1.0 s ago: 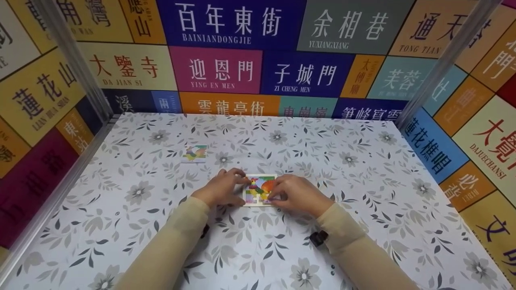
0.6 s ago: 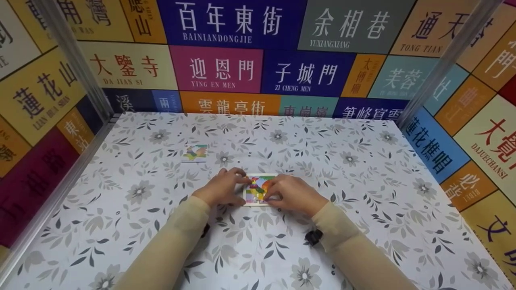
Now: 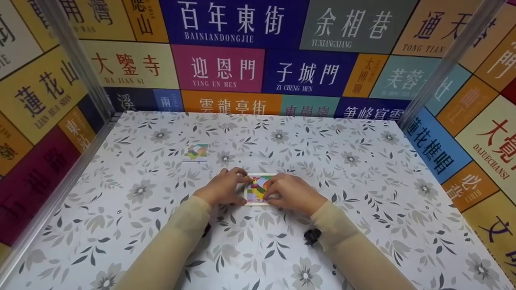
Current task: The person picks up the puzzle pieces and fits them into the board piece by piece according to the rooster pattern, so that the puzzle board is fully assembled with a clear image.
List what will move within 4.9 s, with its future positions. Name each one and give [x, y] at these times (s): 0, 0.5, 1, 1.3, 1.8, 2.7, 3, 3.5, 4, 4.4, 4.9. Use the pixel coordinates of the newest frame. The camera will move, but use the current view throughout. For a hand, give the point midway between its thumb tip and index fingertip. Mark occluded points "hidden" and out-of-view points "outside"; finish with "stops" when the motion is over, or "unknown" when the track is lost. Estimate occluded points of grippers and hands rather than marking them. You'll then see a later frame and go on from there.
green and purple puzzle piece: hidden hidden hidden hidden hidden [318, 200] [320, 201] [318, 202] [315, 200] [311, 197] [300, 194]
right hand: [271, 197] [270, 197] [281, 196] [289, 196] [299, 195] [317, 197] [320, 197] [322, 201] [321, 200] [317, 198] [309, 195]

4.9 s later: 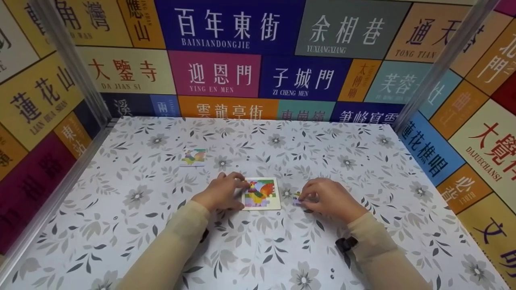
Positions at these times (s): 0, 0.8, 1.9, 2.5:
green and purple puzzle piece: [298, 198] [288, 197] [275, 199] [271, 201]
right hand: [306, 199] [295, 197] [280, 201] [278, 200]

